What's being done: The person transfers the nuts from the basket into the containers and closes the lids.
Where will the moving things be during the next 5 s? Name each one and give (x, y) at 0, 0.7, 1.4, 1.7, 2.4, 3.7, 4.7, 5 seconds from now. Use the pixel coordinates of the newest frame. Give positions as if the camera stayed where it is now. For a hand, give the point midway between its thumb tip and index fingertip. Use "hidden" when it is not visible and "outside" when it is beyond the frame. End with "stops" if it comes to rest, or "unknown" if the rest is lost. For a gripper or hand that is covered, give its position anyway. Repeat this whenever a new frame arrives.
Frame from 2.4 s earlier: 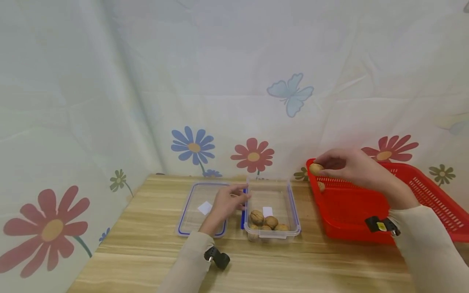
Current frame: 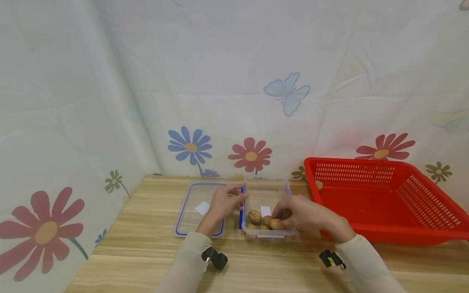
right hand: (269, 222) (269, 223) (268, 224) (268, 224) (279, 200) (312, 163) (312, 176) (311, 180)

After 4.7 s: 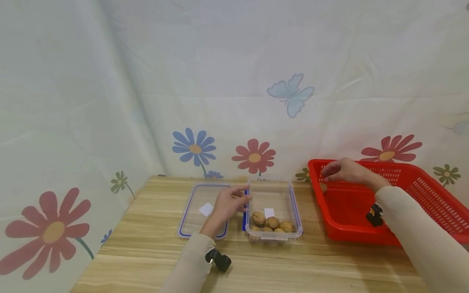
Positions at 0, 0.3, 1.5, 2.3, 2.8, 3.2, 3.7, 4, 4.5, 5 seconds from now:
walnut: (322, 187) (322, 187) (327, 192) (327, 175) (321, 167) (310, 166) (296, 173) (288, 176) (275, 183) (268, 192)
right hand: (315, 177) (315, 182) (316, 191) (318, 174) (312, 168) (304, 167) (291, 171) (283, 175) (270, 182) (263, 190)

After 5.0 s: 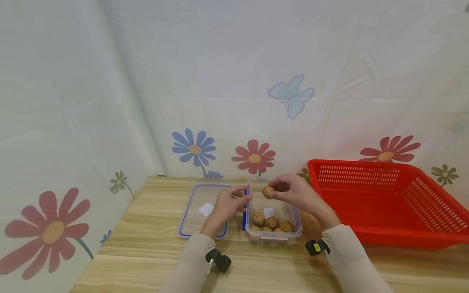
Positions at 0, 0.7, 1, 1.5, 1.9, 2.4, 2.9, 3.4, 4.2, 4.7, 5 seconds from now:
walnut: (268, 192) (259, 204) (258, 207) stops
left hand: (246, 190) (246, 190) (245, 190) (245, 190) (245, 190) (245, 190) (244, 189) (233, 181) (201, 183) (186, 186) (182, 188)
right hand: (263, 190) (253, 202) (252, 205) (252, 206) (253, 205) (256, 201) (254, 197) (247, 190) (222, 192) (215, 194) (211, 195)

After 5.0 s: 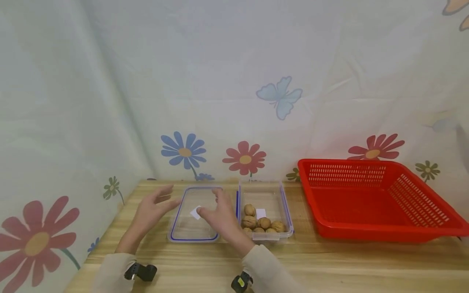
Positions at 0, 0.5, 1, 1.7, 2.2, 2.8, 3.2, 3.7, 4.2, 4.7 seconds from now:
clear plastic lid with blue seal: (197, 213) (197, 213) (197, 213) (192, 213) (187, 208) (189, 196) (200, 191) (222, 187) (238, 187) (250, 188)
left hand: (173, 191) (172, 195) (175, 200) (170, 205) (165, 199) (165, 187) (174, 181) (195, 179) (211, 179) (223, 178)
right hand: (202, 197) (201, 202) (206, 205) (209, 209) (207, 205) (211, 193) (223, 186) (244, 181) (260, 182) (272, 182)

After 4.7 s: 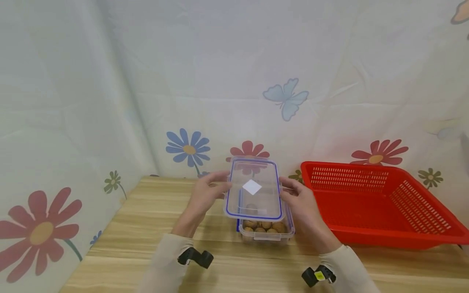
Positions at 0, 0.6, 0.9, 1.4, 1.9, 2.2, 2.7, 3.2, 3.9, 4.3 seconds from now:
clear plastic lid with blue seal: (253, 188) (262, 185) (266, 183) (267, 183) (272, 177) (269, 174) (268, 175) (267, 178) (266, 186) (266, 191)
left hand: (226, 178) (232, 176) (236, 175) (236, 174) (236, 176) (237, 175) (238, 175) (238, 174) (240, 175) (241, 181)
right hand: (275, 183) (286, 177) (289, 176) (289, 176) (288, 177) (288, 178) (289, 176) (288, 176) (285, 177) (282, 182)

